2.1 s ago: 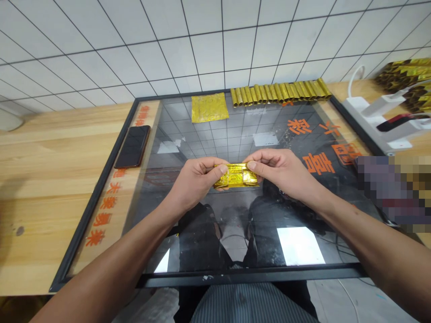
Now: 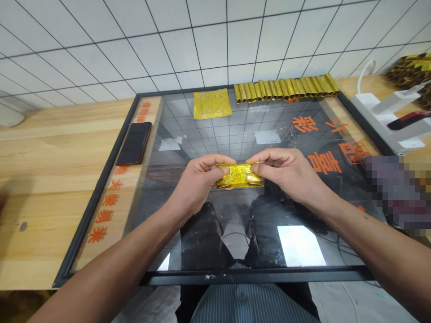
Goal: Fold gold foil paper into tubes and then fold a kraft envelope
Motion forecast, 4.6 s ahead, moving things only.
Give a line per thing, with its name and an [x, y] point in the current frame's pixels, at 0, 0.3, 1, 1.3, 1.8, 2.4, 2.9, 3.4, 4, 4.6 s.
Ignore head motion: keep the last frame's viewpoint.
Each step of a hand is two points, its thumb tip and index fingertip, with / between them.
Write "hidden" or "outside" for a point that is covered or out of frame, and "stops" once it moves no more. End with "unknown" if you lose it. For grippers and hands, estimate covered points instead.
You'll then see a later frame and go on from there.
folded gold foil paper: [240, 176] [240, 175] [240, 176] [242, 175] [241, 177] [243, 178] [243, 180] [242, 177] [244, 189] [244, 180]
left hand: [233, 171]/[235, 166] [233, 170]/[234, 166] [231, 171]/[235, 168] [236, 170]/[238, 167] [235, 174]/[237, 165] [235, 175]/[235, 176] [233, 176]/[231, 178] [234, 173]/[232, 176] [237, 183]/[235, 194] [230, 172]/[231, 175]
right hand: [249, 167]/[247, 166] [249, 166]/[248, 165] [249, 163]/[249, 170] [248, 165]/[252, 163] [249, 169]/[251, 177] [253, 171]/[253, 179] [253, 171]/[257, 179] [251, 169]/[253, 175] [245, 178]/[248, 186] [250, 170]/[253, 179]

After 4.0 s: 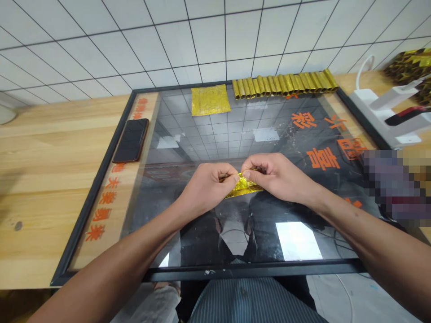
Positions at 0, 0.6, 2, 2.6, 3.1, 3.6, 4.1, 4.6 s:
folded gold foil paper: [243, 185] [243, 177] [243, 170] [244, 170] [242, 173] [240, 169] stops
left hand: [236, 179]/[234, 190] [228, 169]/[230, 172] [227, 174]/[225, 177] [236, 178]/[239, 177] [227, 173]/[236, 177] [232, 177]/[229, 179] [226, 173]/[227, 178] [229, 177]/[230, 183]
right hand: [244, 174]/[247, 183] [249, 167]/[252, 175] [259, 169]/[262, 174] [258, 168]/[261, 172] [258, 173]/[253, 171] [257, 174]/[256, 178] stops

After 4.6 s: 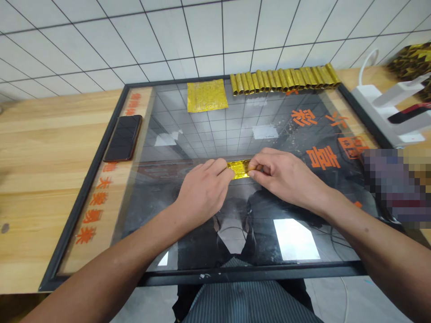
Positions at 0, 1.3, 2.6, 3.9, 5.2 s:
left hand: [226, 177]/[227, 183] [221, 172]/[221, 180] [218, 172]/[216, 178] [219, 172]/[223, 172] [222, 171]/[224, 174]

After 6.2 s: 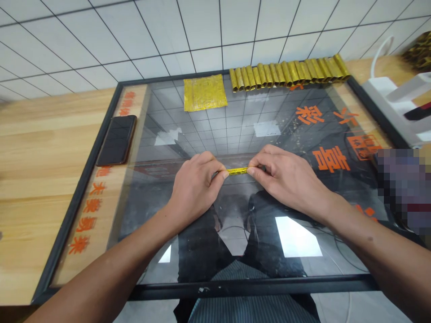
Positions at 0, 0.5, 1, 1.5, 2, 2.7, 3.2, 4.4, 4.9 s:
folded gold foil paper: [237, 170] [237, 171] [238, 171] [238, 171] [239, 175] [234, 175] [235, 173] [240, 175] [244, 177]
left hand: [224, 171]/[224, 178] [222, 169]/[222, 171] [225, 171]/[227, 171] [226, 171]/[226, 177] [236, 176]/[236, 180] [234, 177]/[235, 179] [233, 176]/[233, 178] [235, 181]/[235, 185] [238, 177]/[234, 187]
right hand: [253, 169]/[253, 174] [251, 167]/[254, 171] [252, 169]/[251, 169] [250, 172]/[244, 166] [250, 175]/[247, 178] [252, 175]/[252, 181] [252, 174]/[252, 181] [243, 181]/[241, 186] [242, 182]/[244, 190]

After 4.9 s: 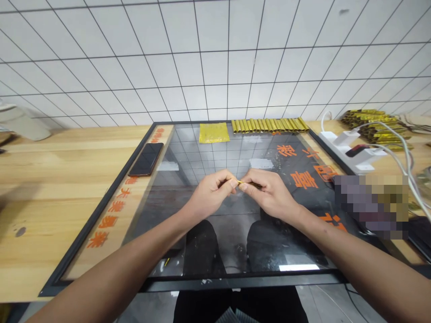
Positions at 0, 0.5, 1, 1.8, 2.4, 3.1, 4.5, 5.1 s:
folded gold foil paper: [241, 182] [241, 182] [241, 179] [240, 181] [243, 180] [241, 180] [237, 176] [236, 171]
left hand: [237, 182]/[234, 191] [236, 183]/[233, 192] [232, 180]/[233, 187] [238, 186]/[238, 193] [243, 187]/[241, 192] [241, 187]/[235, 196] [239, 179]/[229, 184] [243, 169]/[236, 173]
right hand: [240, 185]/[241, 192] [239, 186]/[242, 192] [241, 183]/[242, 183] [238, 186]/[240, 176] [238, 184]/[244, 183] [238, 186]/[241, 186] [238, 173]/[243, 179] [241, 163]/[243, 165]

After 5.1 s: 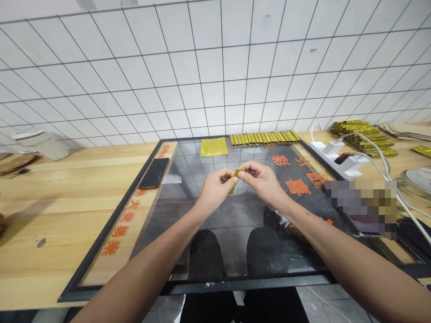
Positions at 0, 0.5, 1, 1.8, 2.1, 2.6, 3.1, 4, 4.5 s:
left hand: [240, 178]/[234, 182] [243, 183]/[236, 190] [239, 175]/[230, 181] [237, 176]/[232, 182] [236, 177]/[232, 184] [237, 179]/[232, 190] [237, 175]/[232, 186] [233, 170]/[225, 181] [237, 172]/[228, 180]
right hand: [238, 173]/[240, 174] [237, 178]/[241, 183] [232, 180]/[236, 179] [234, 179]/[238, 183] [235, 180]/[239, 185] [236, 183]/[239, 189] [234, 182]/[241, 190] [238, 175]/[237, 185] [243, 168]/[239, 182]

